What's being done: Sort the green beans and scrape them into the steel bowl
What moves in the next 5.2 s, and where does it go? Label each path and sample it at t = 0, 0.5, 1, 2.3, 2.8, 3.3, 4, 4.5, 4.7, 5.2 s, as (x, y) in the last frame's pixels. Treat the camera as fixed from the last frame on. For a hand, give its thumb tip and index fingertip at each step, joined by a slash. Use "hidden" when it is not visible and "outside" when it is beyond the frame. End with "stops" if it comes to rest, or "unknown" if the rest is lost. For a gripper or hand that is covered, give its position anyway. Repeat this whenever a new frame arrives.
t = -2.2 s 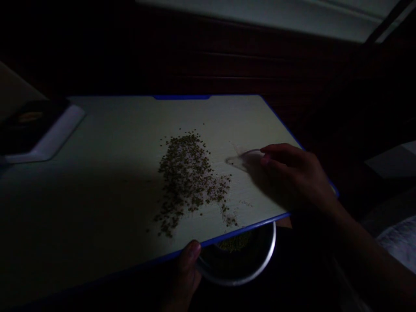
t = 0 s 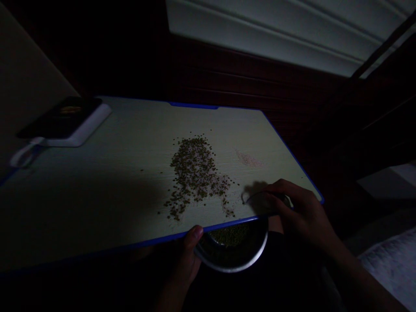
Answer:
clear plastic scraper: (255, 199) (248, 198) (250, 198) (251, 212) (246, 202) (255, 180) (246, 183) (248, 203) (247, 207) (248, 197)
right hand: (269, 198)/(263, 195) (266, 199)/(257, 197) (266, 200)/(257, 197) (273, 213)/(263, 213) (266, 205)/(256, 201) (277, 182)/(271, 178) (267, 181)/(259, 178) (261, 200)/(253, 199) (261, 203)/(252, 204) (259, 195)/(249, 192)

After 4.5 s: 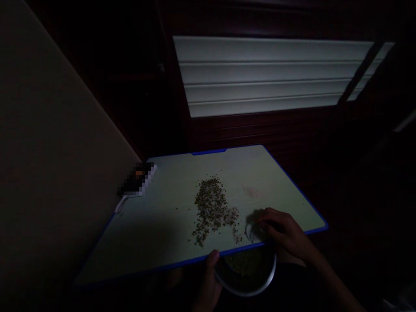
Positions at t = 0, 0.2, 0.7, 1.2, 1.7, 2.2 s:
steel bowl: (245, 270) (245, 271) (245, 273) (244, 280) (246, 276) (247, 272)
clear plastic scraper: (254, 230) (253, 233) (252, 224) (249, 221) (248, 233) (248, 232)
left hand: (215, 249)/(208, 236) (214, 248)/(207, 237) (211, 252)/(201, 244) (212, 255)/(214, 249) (215, 253)/(217, 245) (215, 251)/(221, 248)
right hand: (264, 227)/(257, 226) (264, 229)/(257, 230) (261, 222)/(253, 220) (258, 220)/(249, 218) (258, 233)/(251, 232) (258, 230)/(250, 227)

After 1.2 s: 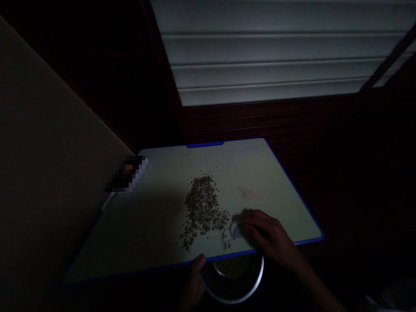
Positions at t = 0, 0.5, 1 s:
clear plastic scraper: (239, 230) (237, 242) (237, 241)
right hand: (248, 230)/(239, 226) (247, 243)/(239, 241) (247, 239)/(238, 237)

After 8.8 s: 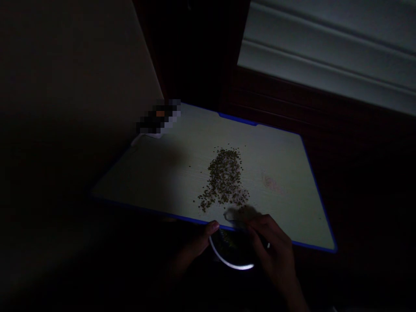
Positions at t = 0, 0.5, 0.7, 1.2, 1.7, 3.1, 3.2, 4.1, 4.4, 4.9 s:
steel bowl: hidden hidden (227, 245) (223, 244) (225, 240) (205, 239) (205, 239) (217, 243) (227, 245) (230, 243)
clear plastic scraper: (235, 218) (232, 209) (242, 207) (250, 216) (233, 200) (223, 211) (220, 212) (254, 208) (250, 218) (247, 218)
right hand: (252, 234)/(245, 227) (246, 221)/(239, 213) (253, 220)/(246, 212) (267, 219)/(263, 213) (244, 209)/(245, 193) (234, 220)/(231, 211) (232, 222)/(229, 213) (263, 218)/(264, 206) (261, 225)/(256, 213) (256, 227)/(250, 214)

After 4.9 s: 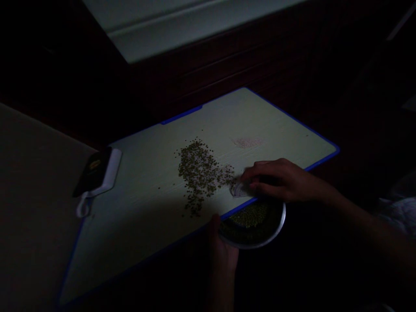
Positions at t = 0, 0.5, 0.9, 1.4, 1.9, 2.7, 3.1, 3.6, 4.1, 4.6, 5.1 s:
clear plastic scraper: (239, 188) (238, 184) (237, 186) (240, 189) (243, 193) (243, 172) (245, 161) (244, 166) (245, 167) (245, 172) (245, 177)
right hand: (252, 188)/(240, 182) (253, 186)/(239, 180) (252, 186)/(237, 181) (252, 189)/(238, 184) (256, 189)/(241, 183) (253, 177)/(245, 170) (257, 163)/(248, 155) (257, 164)/(247, 158) (258, 164)/(249, 159) (259, 166)/(249, 162) (257, 174)/(247, 170)

